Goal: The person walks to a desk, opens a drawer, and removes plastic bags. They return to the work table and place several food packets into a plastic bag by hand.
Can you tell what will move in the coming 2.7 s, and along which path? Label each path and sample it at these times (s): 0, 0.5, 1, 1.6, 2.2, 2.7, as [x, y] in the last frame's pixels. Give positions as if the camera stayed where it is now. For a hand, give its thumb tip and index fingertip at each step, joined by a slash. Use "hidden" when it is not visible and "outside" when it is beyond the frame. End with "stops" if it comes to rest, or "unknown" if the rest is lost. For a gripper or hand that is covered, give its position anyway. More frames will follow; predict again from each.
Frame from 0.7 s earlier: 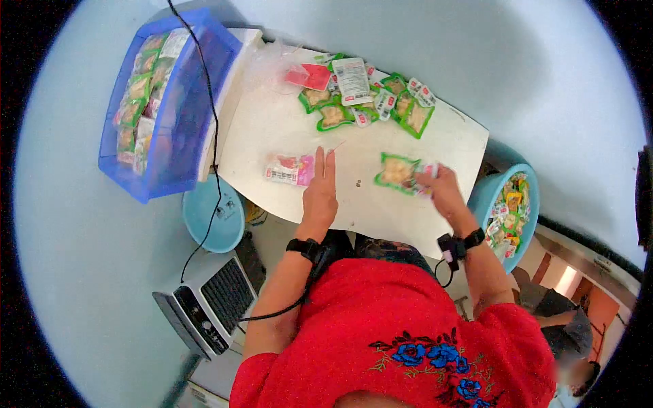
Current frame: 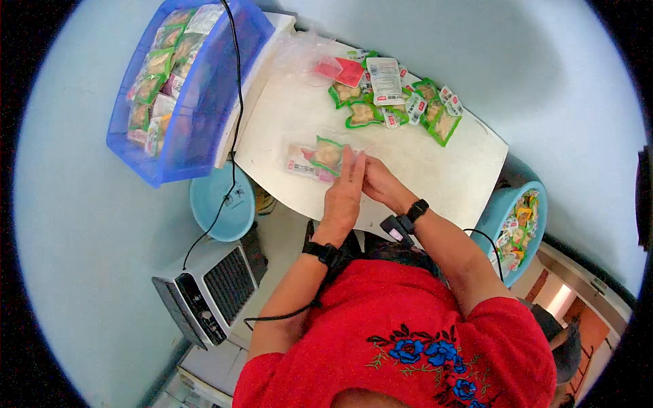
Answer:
green food packet: [335, 156] [311, 163] stops
pair of green food packets: [443, 117] [443, 117] [443, 117] [443, 117] [439, 118] [439, 133]
right hand: [351, 160]/[342, 158] [333, 176]/[327, 165] [330, 167]/[328, 157] [391, 151]/[387, 150] [449, 105]/[448, 90] [445, 122]/[452, 111]

